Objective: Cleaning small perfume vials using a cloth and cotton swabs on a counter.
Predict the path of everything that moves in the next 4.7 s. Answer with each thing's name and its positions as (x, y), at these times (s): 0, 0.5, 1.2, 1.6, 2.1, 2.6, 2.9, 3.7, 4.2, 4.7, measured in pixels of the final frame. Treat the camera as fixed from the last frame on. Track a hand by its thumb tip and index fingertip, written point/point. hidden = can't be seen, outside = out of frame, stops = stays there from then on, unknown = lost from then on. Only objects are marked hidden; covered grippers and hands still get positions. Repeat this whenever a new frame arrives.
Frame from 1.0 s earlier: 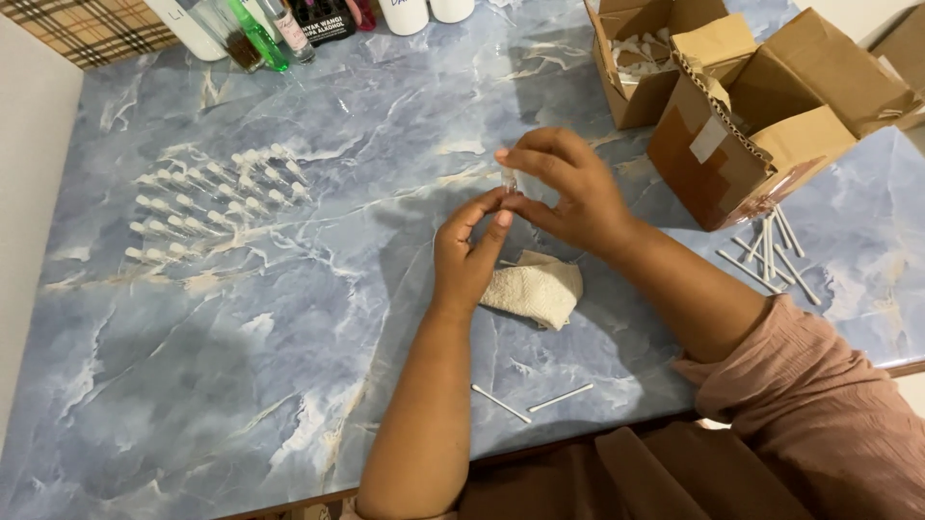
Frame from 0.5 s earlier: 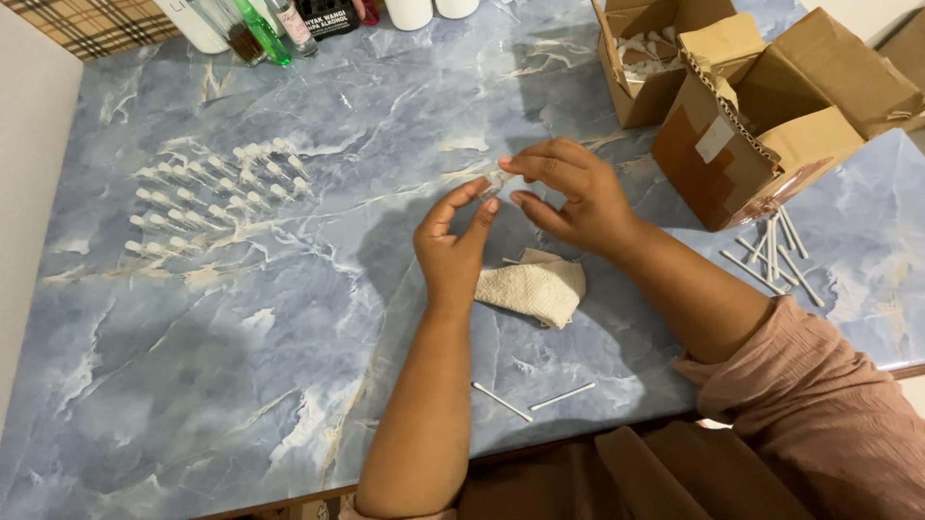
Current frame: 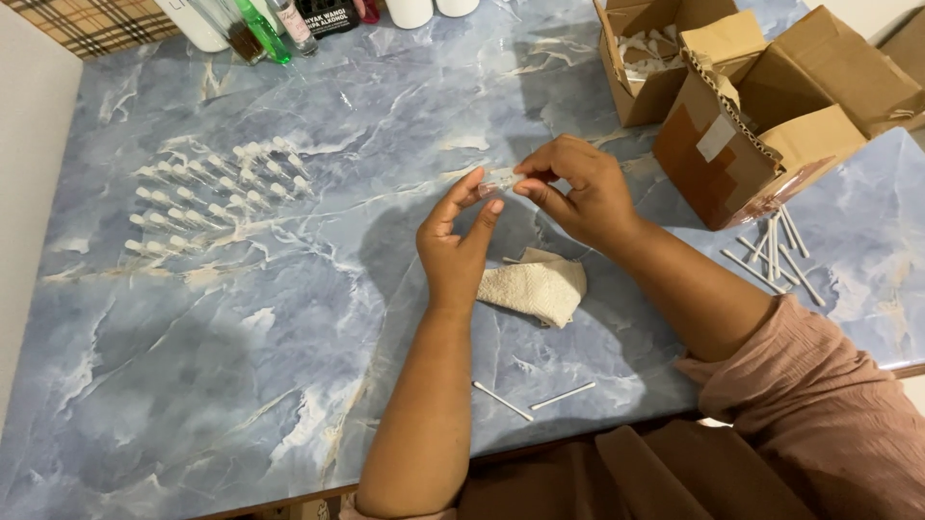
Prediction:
small clear vial with white cap: (502, 181) (510, 183) (312, 186) (206, 242) stops
left hand: (502, 202)/(480, 169) (500, 198)/(500, 182) (350, 214)/(299, 174) (216, 263)/(181, 240) (223, 272)/(197, 246) (223, 274)/(197, 251) (205, 281)/(198, 271) (456, 203)/(467, 184) (519, 214)/(526, 204) (521, 211)/(529, 202)
right hand: (512, 179)/(517, 172) (506, 192)/(510, 178) (317, 193)/(318, 188) (218, 245)/(216, 235) (213, 240)/(213, 229) (210, 243)/(206, 227) (237, 251)/(224, 235) (468, 211)/(457, 182) (519, 227)/(504, 191) (526, 218)/(509, 177)

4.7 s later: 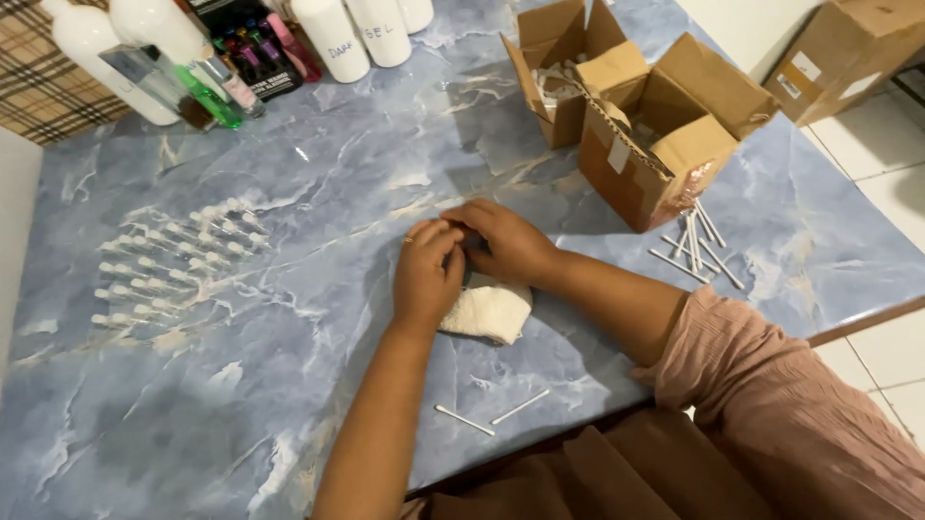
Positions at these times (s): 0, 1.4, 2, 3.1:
small clear glass vial: hidden hidden (562, 108) (445, 227)
left hand: (459, 245)/(464, 235) (633, 142)/(612, 112) (566, 128)/(569, 83) (445, 240)/(441, 216)
right hand: (465, 251)/(442, 215) (660, 139)/(643, 144) (560, 107)/(573, 109) (471, 240)/(452, 215)

